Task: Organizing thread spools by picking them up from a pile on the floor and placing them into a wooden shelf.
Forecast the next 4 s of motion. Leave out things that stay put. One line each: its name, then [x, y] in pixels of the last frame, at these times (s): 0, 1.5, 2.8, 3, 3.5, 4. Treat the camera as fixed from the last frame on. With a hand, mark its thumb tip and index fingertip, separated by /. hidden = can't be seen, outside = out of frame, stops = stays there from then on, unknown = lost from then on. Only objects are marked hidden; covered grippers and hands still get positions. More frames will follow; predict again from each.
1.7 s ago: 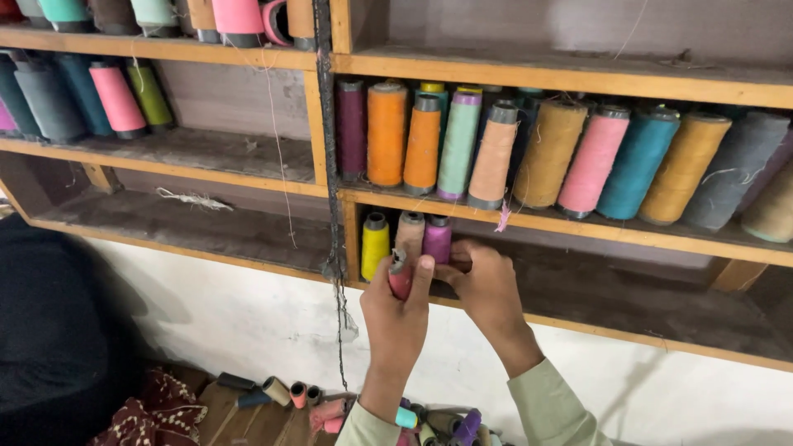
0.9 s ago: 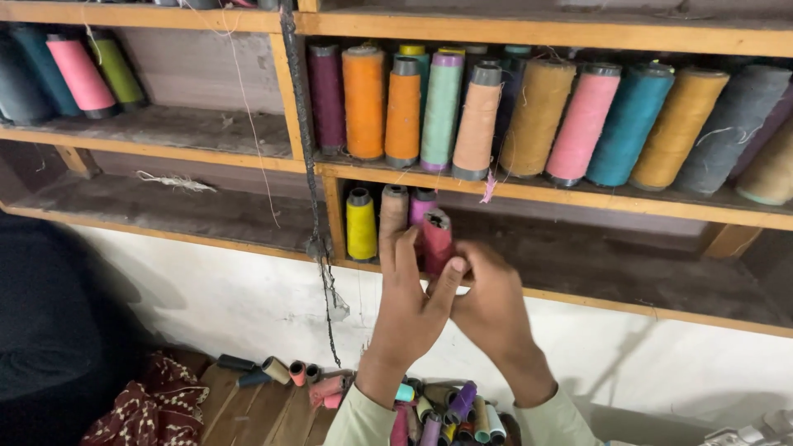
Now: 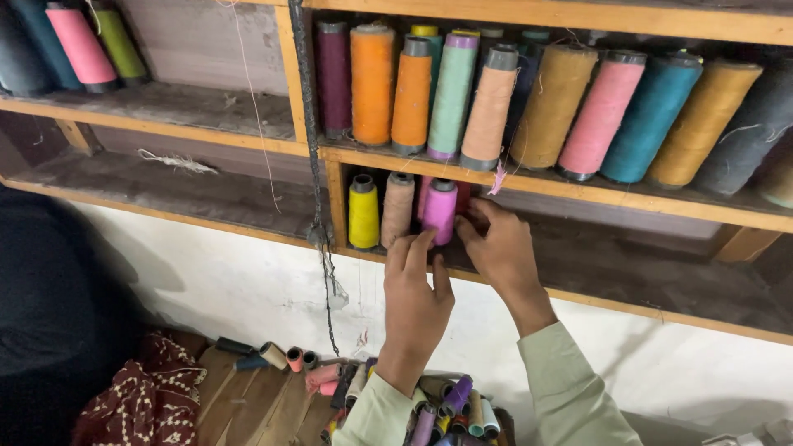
yellow thread spool: hidden [333, 430] outside outside outside outside
beige thread spool: hidden [341, 422] [283, 442] outside outside outside
black thread spool: hidden [335, 386] [335, 386] [298, 396] [274, 409] [293, 421]
left hand: [433, 257]/[435, 232] [338, 445]/outside [283, 428]/[290, 431] [274, 441]/[277, 440] outside outside
right hand: [460, 217]/[461, 205] [355, 433]/[348, 414] [297, 445]/[294, 421] [304, 401]/[302, 396] [253, 429]/[265, 425] outside/[289, 439]

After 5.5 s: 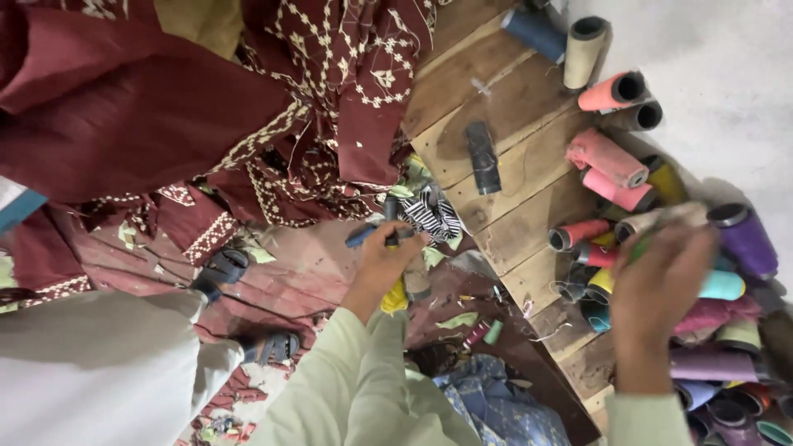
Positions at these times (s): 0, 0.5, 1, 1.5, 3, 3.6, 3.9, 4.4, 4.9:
yellow thread spool: [394, 291] [381, 303] [382, 311] [372, 321] [373, 337] [406, 300] [439, 405] hidden hidden
beige thread spool: [416, 275] [405, 282] [406, 288] [390, 298] [378, 303] [430, 289] [464, 405] outside outside
black thread spool: [483, 157] [483, 157] [483, 157] [483, 157] [483, 157] [451, 260] [498, 373] outside hidden
green thread snips: [642, 245] [433, 260] [443, 272] [421, 296] [497, 275] hidden hidden hidden hidden
left hand: [430, 238]/[422, 233] [427, 252]/[416, 244] [422, 255]/[413, 250] [404, 265]/[397, 258] [387, 266]/[384, 267] [475, 258]/[456, 235] [513, 372]/[498, 343] outside outside
right hand: [653, 240]/[643, 234] [433, 256]/[445, 262] [438, 266]/[445, 275] [415, 298]/[428, 301] [472, 250]/[478, 259] [446, 281]/[455, 277] [501, 396]/[511, 423] unknown

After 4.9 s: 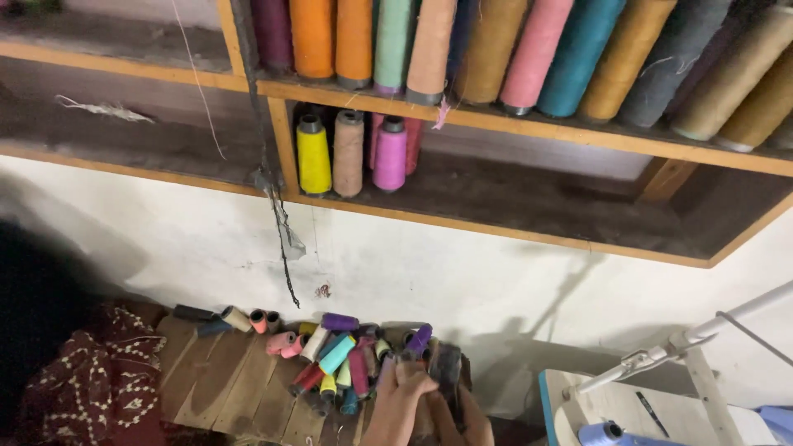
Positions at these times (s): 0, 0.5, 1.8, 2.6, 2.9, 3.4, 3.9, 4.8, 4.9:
yellow thread spool: hidden hidden [410, 235] [455, 138] hidden hidden hidden hidden hidden
beige thread spool: [410, 372] [374, 254] [391, 216] [390, 166] [407, 171] [420, 185] [466, 179] [444, 158] [444, 158]
black thread spool: [447, 374] [427, 235] [419, 160] stops
green thread snips: hidden [456, 271] [439, 237] hidden hidden hidden [500, 187] [505, 175] [508, 187]
left hand: [436, 370]/[394, 360] [399, 258]/[383, 228] [417, 220]/[417, 187] [397, 173]/[392, 154] [414, 182]/[396, 150] [433, 192]/[412, 163] [473, 197]/[453, 162] [423, 221]/[422, 198] [424, 224]/[422, 199]
right hand: [431, 391]/[426, 390] [415, 262]/[425, 239] [415, 242]/[399, 229] [439, 156]/[465, 140] [435, 149]/[438, 139] [433, 151]/[440, 149] [456, 199]/[462, 189] [454, 188]/[477, 162] [461, 192]/[483, 173]

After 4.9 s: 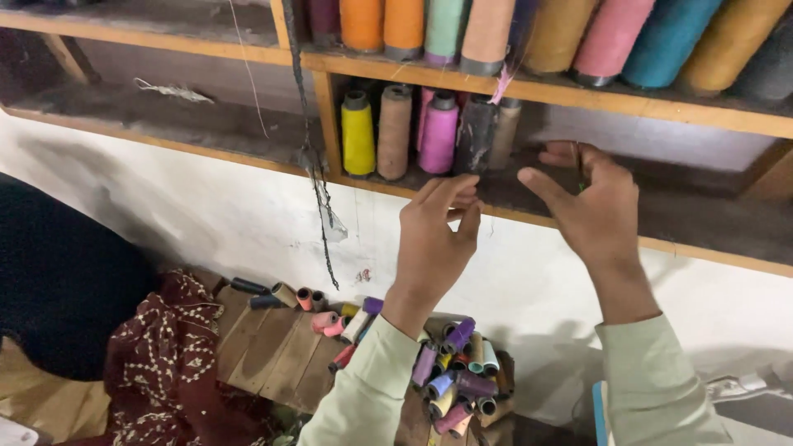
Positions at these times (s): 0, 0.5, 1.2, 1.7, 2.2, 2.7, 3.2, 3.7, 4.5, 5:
green thread snips: [580, 167] [492, 367] hidden hidden hidden [339, 371] hidden hidden hidden hidden
dark red thread spool: hidden hidden [350, 355] [350, 355] [318, 373] [279, 391] [269, 382] [299, 396] [407, 255] [429, 171]
turquoise thread spool: hidden hidden [367, 336] [364, 329] [329, 364] [282, 385] [274, 377] [301, 398] [434, 268] [463, 153]
coral red thread spool: [342, 358] [342, 358] [342, 358] [342, 358] [342, 358] [342, 358] [322, 369] [345, 414] [491, 276] [545, 170]
left hand: [476, 206]/[476, 177] [431, 239]/[457, 225] outside [345, 365]/[340, 345] [325, 377]/[328, 386] [298, 394]/[296, 393] [284, 387]/[283, 383] [319, 412]/[312, 396] [439, 285]/[412, 285] [462, 181]/[435, 179]
right hand: [521, 171]/[550, 150] [460, 348]/[458, 355] [355, 415]/[356, 437] [357, 333]/[389, 347] [321, 390]/[343, 395] [325, 373]/[324, 372] [302, 377]/[310, 365] [335, 429]/[333, 411] [453, 314]/[466, 285] [520, 197]/[538, 192]

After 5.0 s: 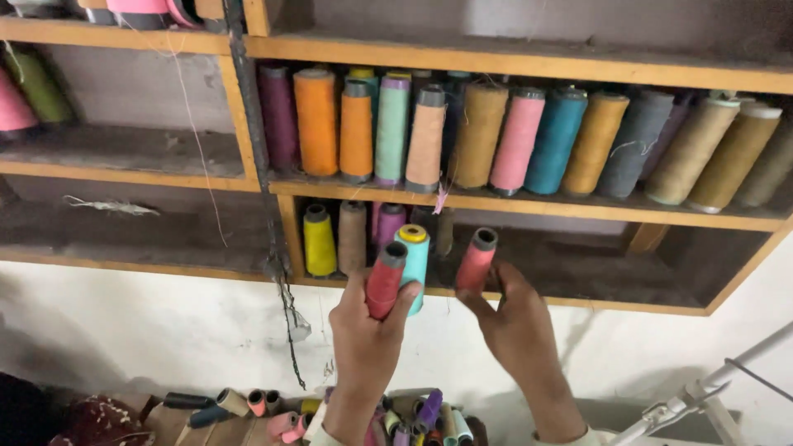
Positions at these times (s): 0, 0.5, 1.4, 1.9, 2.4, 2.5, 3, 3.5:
green thread snips: hidden hidden [500, 261] [494, 252] [495, 251] [496, 250] [517, 275] [488, 258]
dark red thread spool: [385, 280] [465, 269] [465, 262] [461, 254] [444, 271] [443, 271] [456, 254] [462, 232]
turquoise thread spool: [413, 266] [472, 243] [477, 232] [480, 220] [476, 231] [475, 231] [484, 229] [484, 229]
coral red thread spool: [476, 261] [489, 230] hidden hidden hidden hidden hidden hidden
left hand: [415, 287]/[391, 286] [478, 275]/[452, 263] [465, 281]/[450, 266] [467, 277]/[449, 264] [455, 294]/[436, 282] [450, 299]/[440, 287] [469, 277]/[447, 255] [456, 265]/[446, 263]
right hand: [462, 291]/[474, 284] [479, 272]/[487, 264] [470, 274]/[485, 254] [497, 271]/[498, 250] [478, 266]/[493, 262] [481, 269]/[487, 263] [475, 269]/[479, 258] [456, 263]/[470, 265]

